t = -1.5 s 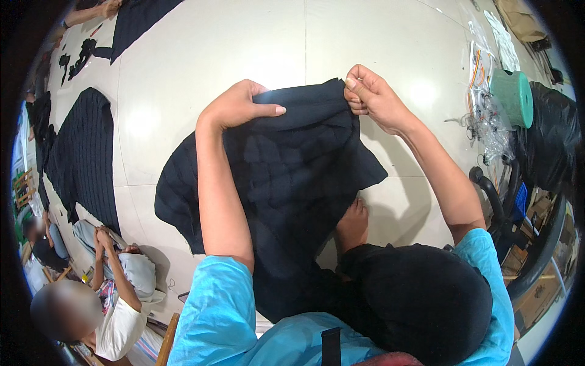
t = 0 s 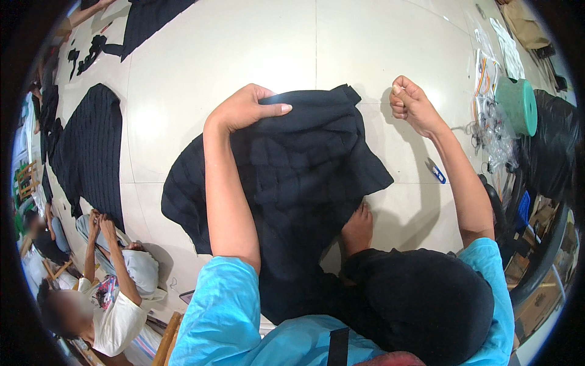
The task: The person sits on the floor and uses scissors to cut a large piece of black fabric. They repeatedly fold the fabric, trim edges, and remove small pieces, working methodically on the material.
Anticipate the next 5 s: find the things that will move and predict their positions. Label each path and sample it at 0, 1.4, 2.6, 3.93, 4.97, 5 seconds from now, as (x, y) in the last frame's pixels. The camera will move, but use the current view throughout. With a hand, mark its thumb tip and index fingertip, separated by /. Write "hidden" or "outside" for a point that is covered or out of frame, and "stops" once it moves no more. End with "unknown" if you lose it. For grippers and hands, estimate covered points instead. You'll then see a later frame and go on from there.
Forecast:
large black ribbed fabric panel: (283, 178) (283, 175) (284, 168) (270, 202) (274, 179) (274, 179)
narrow black fabric strip: hidden hidden hidden (153, 97) (251, 56) (239, 48)
left hand: (290, 112)/(279, 114) (281, 111)/(277, 105) (296, 73)/(292, 76) (62, 113)/(88, 81) (239, 61)/(235, 63) (223, 53)/(221, 57)
right hand: (393, 86)/(396, 94) (361, 104)/(372, 103) (394, 117)/(411, 132) (494, 129)/(497, 126) (471, 140)/(473, 134) (472, 141)/(474, 136)

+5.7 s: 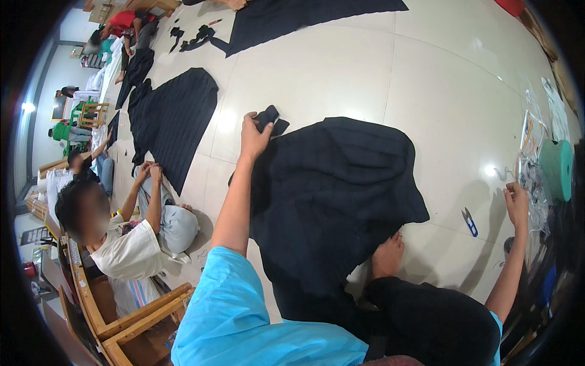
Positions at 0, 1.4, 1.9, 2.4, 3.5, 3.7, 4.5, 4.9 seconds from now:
large black ribbed fabric panel: (329, 197) (329, 197) (328, 187) (341, 195) (376, 134) (373, 145) (360, 149) (367, 161)
left hand: (271, 124)/(254, 112) (326, 110)/(320, 92) (369, 246)/(370, 235) (389, 237)/(385, 208) (155, 217)/(142, 199) (231, 227)/(247, 210) (243, 225)/(260, 208) (422, 234)/(427, 245)
right hand: (507, 190)/(509, 186) (503, 202)/(504, 196) (423, 212)/(432, 206) (476, 216)/(476, 221) unknown

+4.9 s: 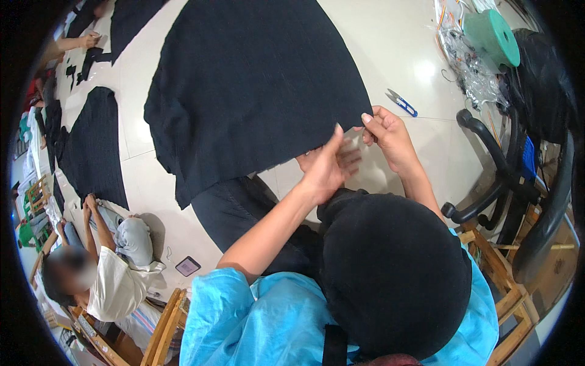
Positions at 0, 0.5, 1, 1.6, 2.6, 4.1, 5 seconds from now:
large black ribbed fabric panel: (254, 87) (257, 100) (257, 104) (257, 102) (260, 97) (257, 103) (257, 102)
blue thread snips: (402, 103) (402, 103) (402, 103) (397, 100) (372, 135) (361, 154) (356, 143)
left hand: (341, 131)/(357, 141) (349, 120)/(351, 133) (352, 127)/(348, 141) (354, 124)/(351, 138) (349, 129)/(353, 138) (348, 120)/(347, 132) (351, 124)/(348, 132)
right hand: (364, 115)/(362, 117) (363, 119)/(363, 119) (360, 120)/(361, 114) (392, 106)/(398, 97) (369, 119)/(362, 127) (366, 144)/(351, 152) (360, 139)/(351, 150)

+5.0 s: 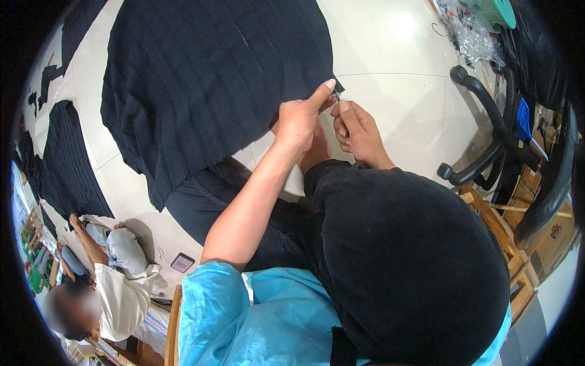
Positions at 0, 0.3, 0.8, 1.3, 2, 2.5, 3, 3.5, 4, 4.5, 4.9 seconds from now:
large black ribbed fabric panel: (212, 78) (211, 78) (211, 77) (213, 74) (216, 71) (218, 69) (208, 76) (201, 85) (199, 85) stops
blue thread snips: (340, 108) (340, 107) (354, 116) (361, 79) (367, 79) (366, 82) (360, 99) (356, 107) (321, 74) (318, 77) (311, 79)
left hand: (330, 86)/(328, 95) (328, 83)/(330, 94) (328, 82)/(328, 93) (325, 81)/(324, 101) (327, 83)/(322, 103) (324, 80)/(324, 103) (296, 69)/(311, 67) (302, 72)/(305, 86) (299, 77)/(313, 78) (286, 61)/(304, 70) (283, 62)/(298, 70)
right hand: (343, 103)/(334, 116) (342, 103)/(333, 116) (355, 103)/(345, 117) (339, 79)/(342, 94) (342, 78)/(348, 86) (332, 91)/(344, 91) (336, 109)/(347, 116) (334, 113)/(340, 111) (321, 53)/(302, 70) (317, 56)/(298, 74) (312, 59)/(294, 79)

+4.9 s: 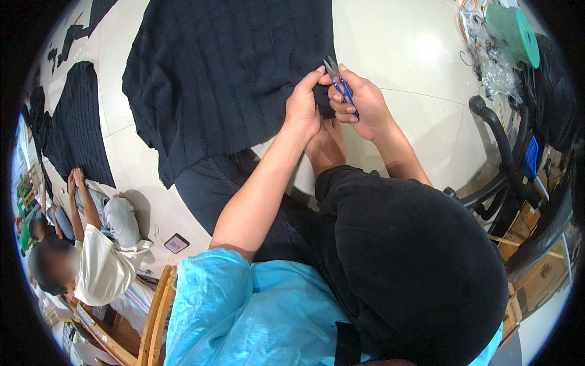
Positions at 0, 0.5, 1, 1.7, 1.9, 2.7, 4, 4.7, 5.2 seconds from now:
large black ribbed fabric panel: (227, 70) (227, 71) (227, 72) (229, 69) (230, 70) (236, 63) stops
blue thread snips: (341, 86) (340, 84) (338, 83) (360, 61) (356, 63) (361, 40) (355, 52) (360, 63) (343, 82)
left hand: (316, 64)/(329, 74) (317, 64)/(332, 75) (324, 67)/(334, 78) (319, 66)/(332, 69) (319, 64)/(333, 69) (333, 83)/(335, 83) (323, 62)/(335, 69) (324, 63)/(337, 76) (322, 60)/(340, 81)
right hand: (345, 67)/(325, 82) (345, 66)/(327, 81) (341, 68)/(330, 80) (337, 59)/(345, 69) (334, 64)/(341, 73) (335, 41)/(342, 48) (332, 52)/(344, 64) (358, 50)/(346, 59) (346, 64)/(330, 78)

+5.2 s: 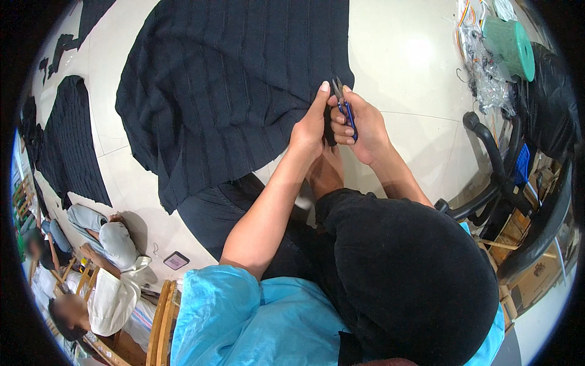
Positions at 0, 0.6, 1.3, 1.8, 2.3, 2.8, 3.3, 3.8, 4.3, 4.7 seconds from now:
large black ribbed fabric panel: (231, 85) (232, 89) (229, 86) (231, 85) (233, 80) (228, 84) (223, 88) (219, 93) (219, 95) (218, 98)
blue thread snips: (345, 108) (344, 111) (359, 97) (359, 86) (368, 61) (343, 101) (355, 70) (362, 77) (364, 73) (351, 81)
left hand: (323, 84)/(340, 105) (326, 88)/(338, 107) (327, 86)/(339, 98) (321, 83)/(333, 88) (329, 93)/(336, 99) (317, 84)/(328, 90) (311, 84)/(324, 89) (311, 87)/(321, 90) (316, 92)/(322, 88) (316, 81)/(326, 85)
right hand: (348, 89)/(332, 104) (345, 91)/(337, 107) (359, 81)/(351, 96) (339, 78)/(341, 90) (348, 54)/(359, 70) (321, 106)/(324, 109) (327, 73)/(333, 68) (341, 69)/(349, 74) (338, 75)/(342, 75) (328, 87)/(327, 89)

